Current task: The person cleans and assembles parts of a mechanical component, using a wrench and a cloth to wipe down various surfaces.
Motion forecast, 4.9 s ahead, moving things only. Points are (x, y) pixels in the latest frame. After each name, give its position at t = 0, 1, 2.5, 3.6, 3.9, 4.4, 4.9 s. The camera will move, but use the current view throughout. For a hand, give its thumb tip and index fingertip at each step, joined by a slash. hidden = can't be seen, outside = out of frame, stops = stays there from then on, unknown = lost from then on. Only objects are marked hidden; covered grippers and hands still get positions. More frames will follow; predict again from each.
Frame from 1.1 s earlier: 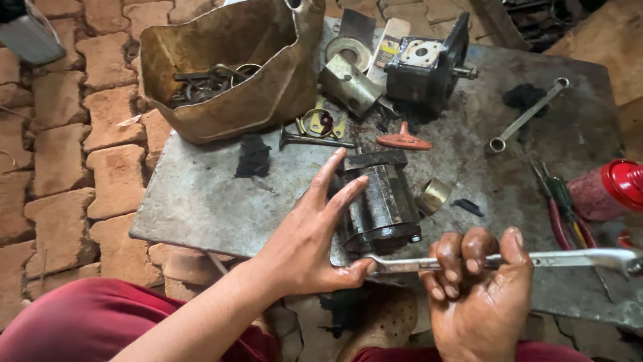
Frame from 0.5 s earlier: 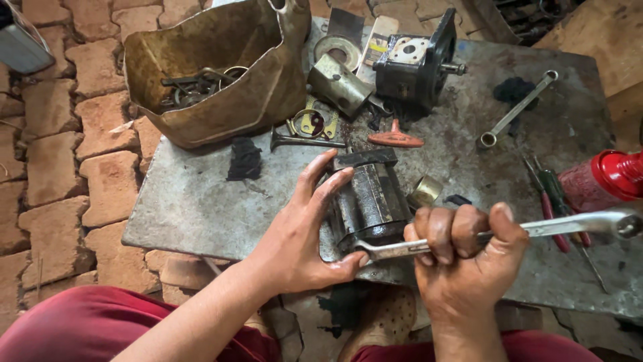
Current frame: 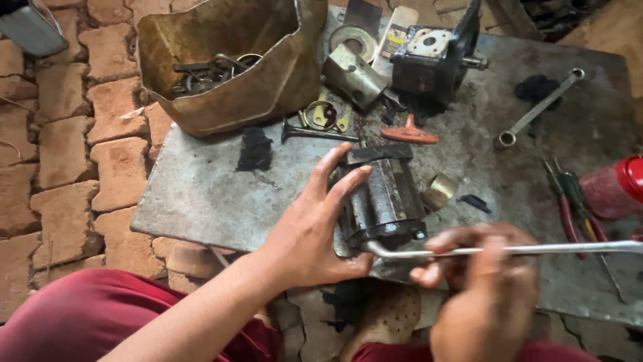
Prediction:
long silver offset ring wrench: (507, 250) (517, 225) (375, 292) (512, 233) (537, 237) (466, 220) (456, 208)
left hand: (364, 261)/(361, 169) (361, 260)/(375, 246) (349, 273)/(362, 249) (356, 264)/(370, 242) (356, 268)/(373, 242) (352, 268)/(369, 242) (364, 265)/(379, 241)
right hand: (488, 241)/(454, 238) (504, 224)/(475, 218) (369, 266)/(379, 248) (541, 219)/(507, 228) (550, 217)/(509, 225) (455, 232)/(464, 227) (440, 221)/(442, 225)

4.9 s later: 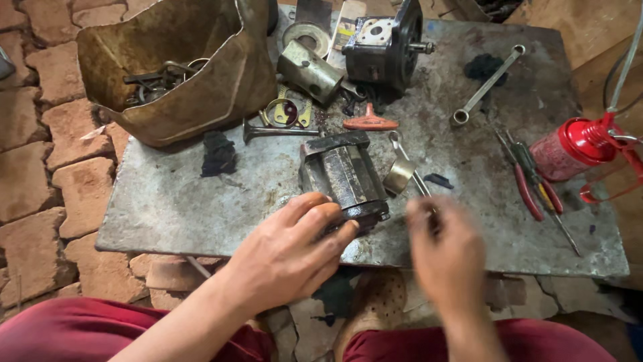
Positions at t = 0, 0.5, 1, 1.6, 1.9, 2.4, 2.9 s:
left hand: (336, 254)/(347, 228) (340, 250)/(338, 230) (332, 260)/(345, 232) (331, 263)/(345, 233) (332, 254)/(338, 234) stops
right hand: (410, 203)/(414, 207) (379, 221)/(376, 233) (376, 228)/(390, 226) (378, 228)/(392, 219) (373, 226)/(385, 220) (370, 229)/(378, 223) (375, 220)/(377, 225)

